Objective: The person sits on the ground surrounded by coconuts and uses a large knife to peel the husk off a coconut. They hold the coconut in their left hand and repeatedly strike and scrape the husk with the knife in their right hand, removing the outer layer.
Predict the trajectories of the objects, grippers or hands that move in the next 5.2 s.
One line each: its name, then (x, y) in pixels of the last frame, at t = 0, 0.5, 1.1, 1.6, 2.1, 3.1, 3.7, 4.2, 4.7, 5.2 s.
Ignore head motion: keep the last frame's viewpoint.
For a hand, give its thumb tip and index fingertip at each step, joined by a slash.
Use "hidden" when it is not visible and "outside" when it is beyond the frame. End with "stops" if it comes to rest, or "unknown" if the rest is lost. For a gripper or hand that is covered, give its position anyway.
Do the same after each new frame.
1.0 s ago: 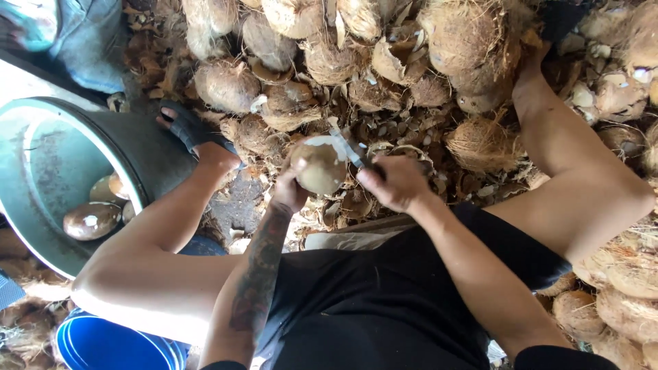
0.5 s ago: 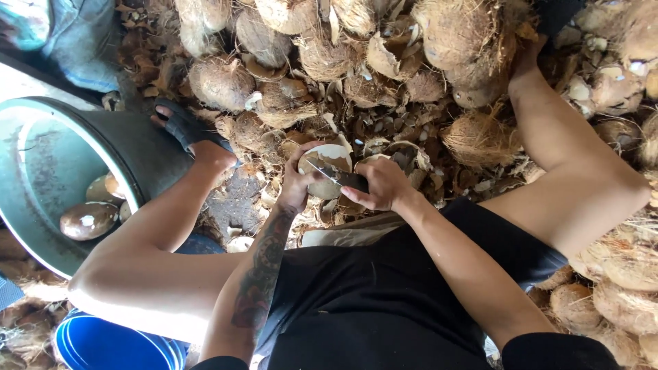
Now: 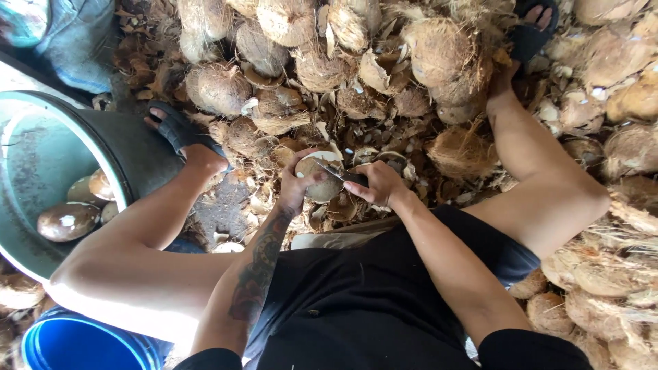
partly peeled coconut: (320, 176) (311, 166) (300, 167) (318, 172) (311, 171) (319, 168) (314, 178) (318, 171) (298, 175) (286, 165)
large knife with dark handle: (341, 174) (329, 165) (327, 171) (326, 175) (327, 173) (329, 169) (330, 172) (331, 174) (346, 165) (359, 157)
left hand: (327, 177)/(315, 149) (309, 167)/(303, 138) (280, 168)/(300, 133) (321, 177)/(316, 146) (317, 178)/(311, 143) (323, 173)/(315, 144) (306, 175)/(313, 147) (316, 170)/(314, 146) (271, 164)/(295, 151) (253, 151)/(287, 143)
right hand: (343, 183)/(362, 188) (335, 185)/(352, 191) (383, 146)/(391, 175) (328, 192)/(345, 192) (359, 157)/(372, 184) (325, 186)/(346, 193) (366, 154)/(374, 173) (333, 194)/(350, 193) (378, 147)/(393, 171) (347, 169)/(370, 165)

